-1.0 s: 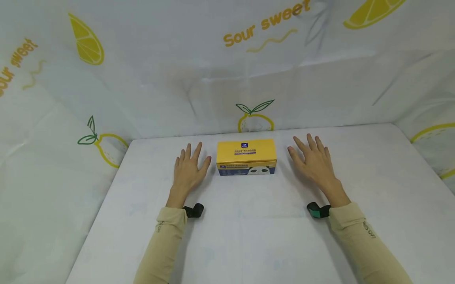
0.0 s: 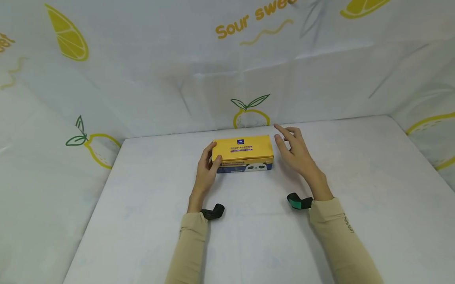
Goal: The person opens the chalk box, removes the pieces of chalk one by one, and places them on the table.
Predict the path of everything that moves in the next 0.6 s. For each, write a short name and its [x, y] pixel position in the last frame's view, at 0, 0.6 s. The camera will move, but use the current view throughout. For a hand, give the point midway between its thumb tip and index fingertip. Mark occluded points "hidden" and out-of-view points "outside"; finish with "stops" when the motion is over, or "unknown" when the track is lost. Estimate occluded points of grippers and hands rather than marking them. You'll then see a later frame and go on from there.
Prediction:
right hand: [282, 130] [268, 148]

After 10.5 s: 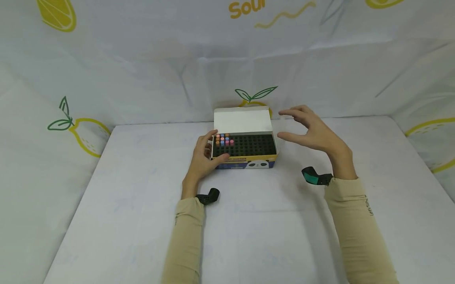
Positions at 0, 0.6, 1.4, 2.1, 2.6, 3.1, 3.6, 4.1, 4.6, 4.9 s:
pink chalk stick: [232, 143] [232, 143] [232, 143] [232, 143] [231, 143] [231, 142] [231, 140] [252, 138] [275, 171] [282, 184]
right hand: [286, 125] [294, 143] [287, 140] [240, 137] [236, 144] [235, 142] [236, 137] [260, 130] [282, 163] [288, 175]

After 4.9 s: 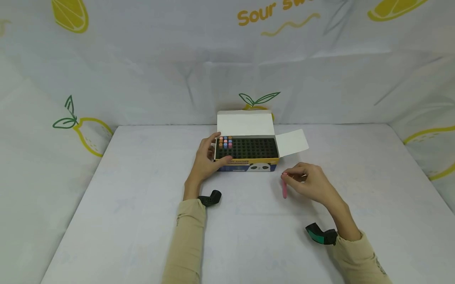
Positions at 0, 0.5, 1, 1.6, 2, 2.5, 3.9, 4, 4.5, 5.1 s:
right hand: [289, 178] [288, 176] [287, 178] [288, 178] [300, 164] [284, 145] [235, 147] [235, 146] [233, 141] [234, 134]

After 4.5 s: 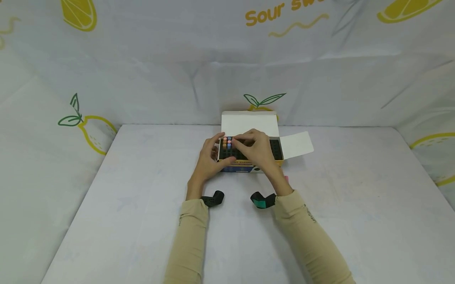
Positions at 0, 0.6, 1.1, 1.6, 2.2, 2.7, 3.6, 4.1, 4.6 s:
pink chalk stick: [234, 144] [234, 142] [239, 138] [251, 147] [283, 169] [298, 188] stops
right hand: [238, 142] [238, 135] [245, 131] [256, 141] [286, 164] [301, 178] stops

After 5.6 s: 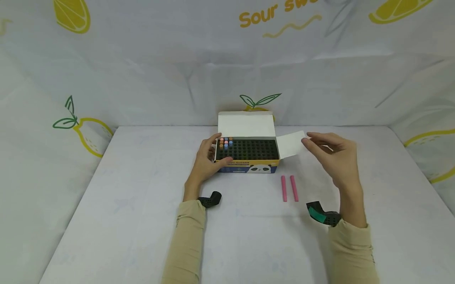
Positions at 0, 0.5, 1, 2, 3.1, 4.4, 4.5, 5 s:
blue chalk stick: [231, 144] [231, 144] [231, 144] [230, 143] [231, 137] [256, 156] [261, 161] [294, 176]
right hand: [312, 140] [254, 138] [238, 140] [235, 144] [236, 131] [262, 152] [267, 156] [299, 170]

